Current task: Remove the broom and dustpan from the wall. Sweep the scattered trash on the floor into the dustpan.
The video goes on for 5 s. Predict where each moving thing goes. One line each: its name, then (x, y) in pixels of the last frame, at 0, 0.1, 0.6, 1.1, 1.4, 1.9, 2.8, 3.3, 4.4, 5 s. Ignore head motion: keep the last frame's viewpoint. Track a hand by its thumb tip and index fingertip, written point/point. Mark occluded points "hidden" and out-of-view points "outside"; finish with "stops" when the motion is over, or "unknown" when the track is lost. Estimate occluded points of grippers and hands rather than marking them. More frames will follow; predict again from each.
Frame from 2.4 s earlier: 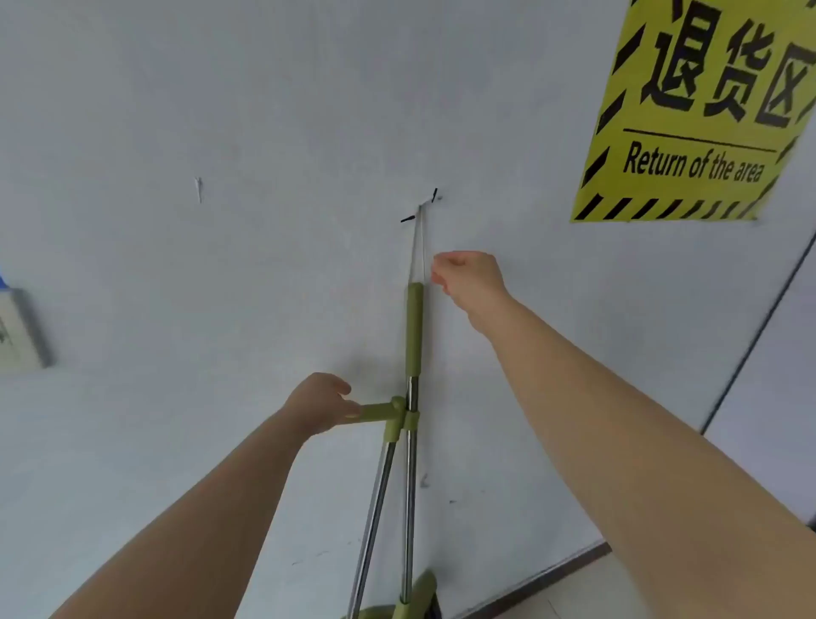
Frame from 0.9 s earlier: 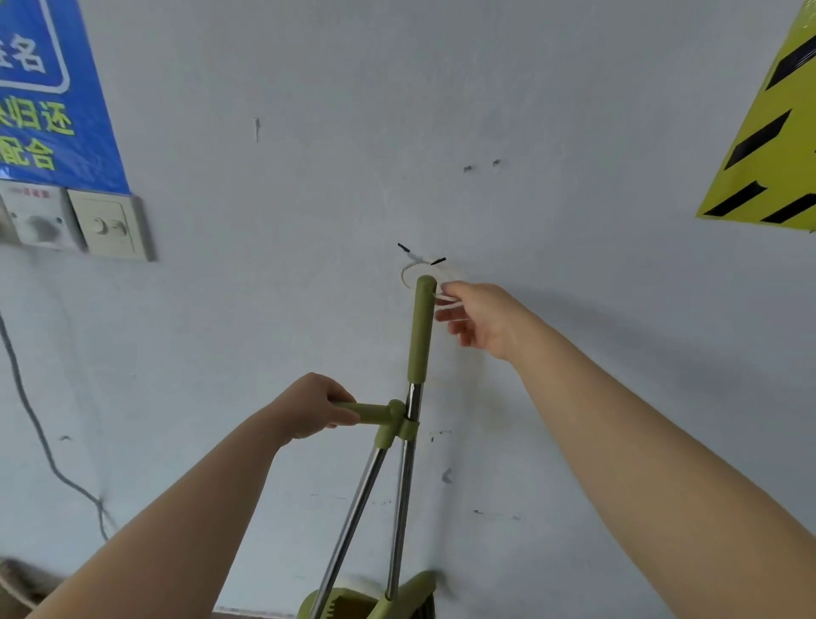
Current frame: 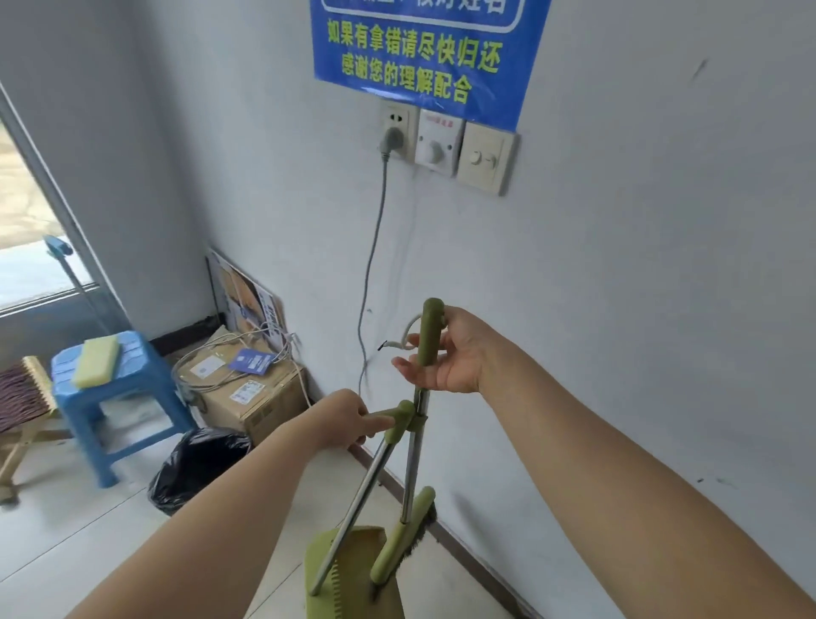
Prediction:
green broom: (414, 447) (379, 446) (239, 465) (127, 524) (69, 545) outside outside outside outside outside
green long-handled dustpan: (347, 536) (309, 541) (142, 596) outside outside outside outside outside hidden hidden
left hand: (393, 418)/(366, 439) (358, 413)/(328, 438) (145, 450)/(119, 489) outside outside outside unknown
right hand: (414, 320)/(404, 345) (377, 324)/(371, 340) (207, 356)/(195, 373) (44, 423)/(28, 443) outside outside outside outside unknown

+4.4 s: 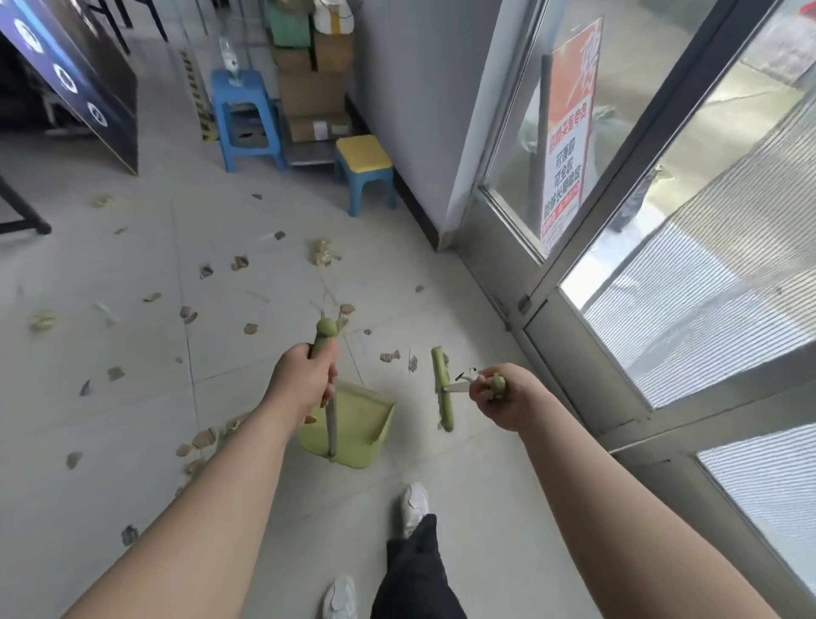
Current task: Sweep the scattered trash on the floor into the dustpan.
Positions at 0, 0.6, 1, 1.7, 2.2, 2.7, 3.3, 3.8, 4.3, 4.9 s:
green broom: (454, 388) (448, 301) (375, 290) (346, 307) (277, 305) (360, 261) (362, 233) (421, 195) (408, 212) (342, 217)
green long-handled dustpan: (339, 411) (347, 299) (307, 290) (206, 311) (194, 316) (253, 269) (306, 229) (337, 208) (339, 201) (275, 211)
left hand: (331, 332)/(332, 368) (306, 260)/(314, 284) (266, 248)/(275, 270) (179, 256)/(190, 282) (162, 264)/(173, 289) (220, 235)/(229, 258) (272, 199)/(283, 216) (299, 180)/(310, 196) (292, 174)/(303, 191) (233, 178)/(248, 195)
right hand: (479, 384)/(476, 379) (463, 310)/(455, 297) (388, 303)/(382, 295) (367, 305)/(357, 297) (310, 301)/(304, 294) (381, 261)/(373, 253) (387, 222)/(381, 217) (439, 203)/(434, 196) (416, 222)/(409, 215) (364, 215)/(368, 214)

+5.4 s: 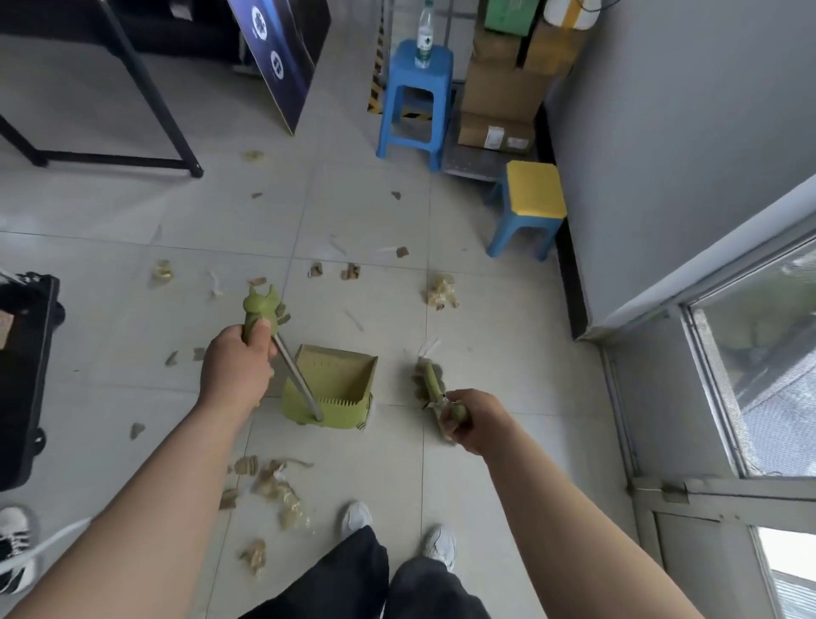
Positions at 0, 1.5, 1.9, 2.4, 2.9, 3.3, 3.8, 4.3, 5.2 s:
green broom: (436, 393) (456, 315) (479, 281) (519, 262) (497, 247) (457, 252) (423, 244) (458, 219) (474, 216)
green long-handled dustpan: (319, 380) (377, 334) (378, 315) (412, 287) (400, 255) (360, 241) (329, 244) (364, 226) (421, 210)
large crumpled tape wad: (441, 292) (441, 292) (441, 292) (445, 289) (439, 283) (424, 292) (371, 294) (380, 284) (380, 284)
left hand: (259, 318)/(268, 349) (306, 288)/(322, 315) (331, 263)/(345, 291) (347, 244)/(362, 268) (344, 210)/(357, 235) (312, 202)/(323, 227) (286, 196)/(298, 219) (316, 178)/(330, 204) (359, 176)/(375, 199)
right hand: (445, 404)/(443, 397) (467, 339)/(462, 341) (515, 308)/(506, 308) (546, 254)/(539, 266) (516, 274)/(511, 277) (475, 273)/(473, 268) (453, 273)/(453, 271) (489, 251)/(487, 246) (499, 231)/(497, 225)

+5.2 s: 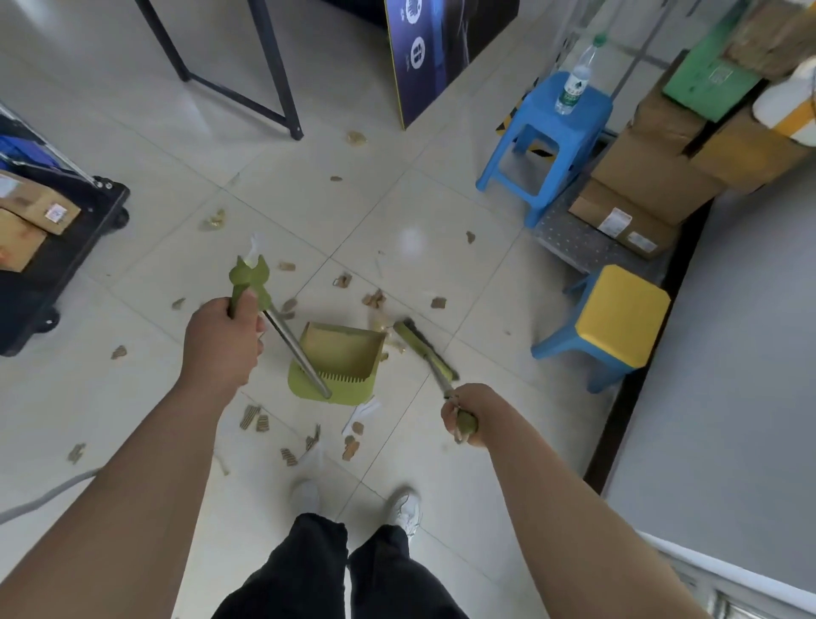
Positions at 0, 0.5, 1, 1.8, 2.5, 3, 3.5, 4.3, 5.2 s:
green broom: (437, 370) (505, 318) (407, 301) (498, 183) (400, 196) (355, 269) (361, 344) (427, 223) (414, 98)
green long-handled dustpan: (324, 360) (306, 335) (282, 294) (345, 187) (324, 195) (244, 327) (202, 450) (270, 300) (317, 126)
large crumpled tape wad: (380, 328) (380, 328) (380, 328) (380, 328) (380, 328) (380, 328) (375, 361) (340, 376) (340, 376)
left hand: (247, 292)/(259, 327) (258, 279)/(266, 313) (222, 240)/(230, 273) (291, 144)/(302, 176) (240, 172)/(263, 202) (149, 306)/(185, 336) (98, 438)/(140, 464) (194, 267)/(221, 299) (259, 95)/(279, 121)
right hand: (458, 405)/(454, 401) (514, 360)/(514, 353) (420, 338)/(416, 332) (518, 210)/(513, 199) (419, 220)/(407, 228) (411, 263)/(404, 260) (391, 367)/(376, 361) (458, 234)/(451, 225) (439, 108)/(435, 96)

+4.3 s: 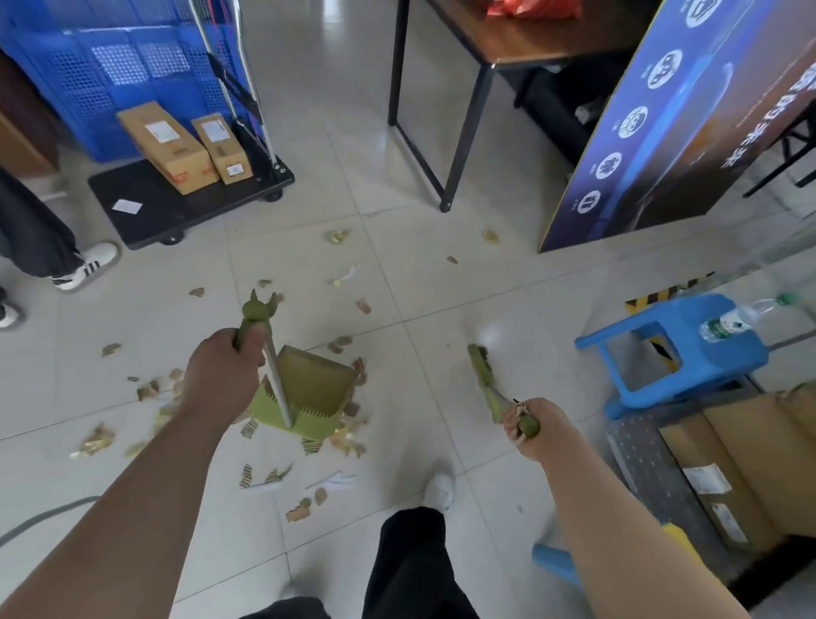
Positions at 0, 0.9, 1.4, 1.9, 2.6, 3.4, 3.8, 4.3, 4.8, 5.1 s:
green broom: (495, 391) (557, 260) (506, 197) (560, 133) (512, 162) (438, 189) (428, 126) (398, 112) (374, 164) (386, 180)
green long-handled dustpan: (298, 387) (450, 245) (454, 159) (471, 125) (462, 151) (411, 210) (399, 164) (392, 141) (402, 183) (426, 223)
small crumpled tape ball: (337, 236) (337, 236) (337, 236) (337, 236) (337, 236) (337, 236) (337, 236) (337, 236) (372, 174) (382, 212)
flat yellowish tape scrap: (491, 236) (491, 236) (491, 236) (542, 127) (502, 161) (423, 197) hidden hidden hidden hidden
left hand: (257, 322)/(260, 360) (418, 197)/(421, 224) (430, 116)/(432, 140) (441, 91)/(443, 116) (418, 124)/(427, 148) (363, 184)/(383, 208) (357, 145)/(374, 167) (349, 138)/(370, 155) (368, 188)/(390, 201) (391, 231)/(414, 240)
right hand: (518, 422)/(516, 410) (575, 282)/(578, 271) (535, 215)/(536, 202) (578, 143)/(574, 141) (524, 181)/(519, 173) (463, 181)/(459, 170) (449, 128)/(446, 120) (410, 116)/(409, 108) (395, 163)/(393, 156) (410, 167)/(408, 155)

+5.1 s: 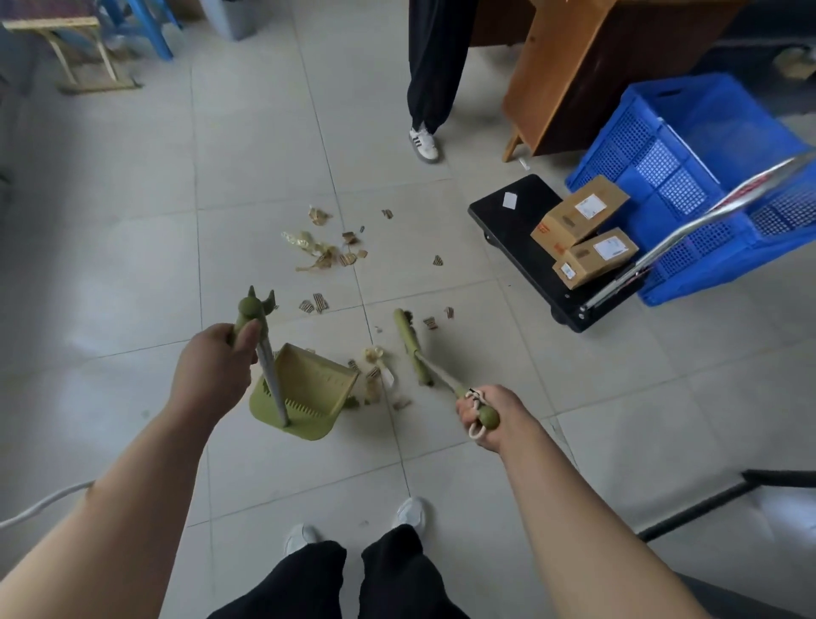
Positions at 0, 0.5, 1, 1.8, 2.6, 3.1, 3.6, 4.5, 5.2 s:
green broom: (431, 365) (362, 404) (308, 357) (439, 268) (421, 220) (379, 214) (347, 182) (352, 140) (312, 123)
green long-handled dustpan: (294, 384) (176, 415) (143, 397) (319, 278) (268, 234) (240, 205) (227, 160) (258, 115) (228, 135)
small crumpled tape ball: (374, 355) (317, 362) (255, 342) hidden hidden hidden hidden hidden hidden
crumpled brown tape piece: (318, 216) (318, 216) (318, 216) (318, 216) (318, 216) (318, 216) (318, 216) (318, 216) (291, 123)
left hand: (254, 322)/(252, 357) (110, 356)/(113, 395) (100, 331)/(106, 372) (250, 234)/(255, 267) (216, 193)/(223, 227) (191, 167)/(197, 198) (185, 118)/(192, 148) (204, 80)/(216, 108) (157, 106)/(174, 134)
right hand: (470, 406)/(472, 396) (359, 432)/(356, 421) (346, 381)/(341, 368) (445, 296)/(440, 282) (436, 238)/(429, 223) (388, 237)/(377, 228) (377, 198)/(368, 187) (366, 162)/(355, 158) (334, 137)/(324, 133)

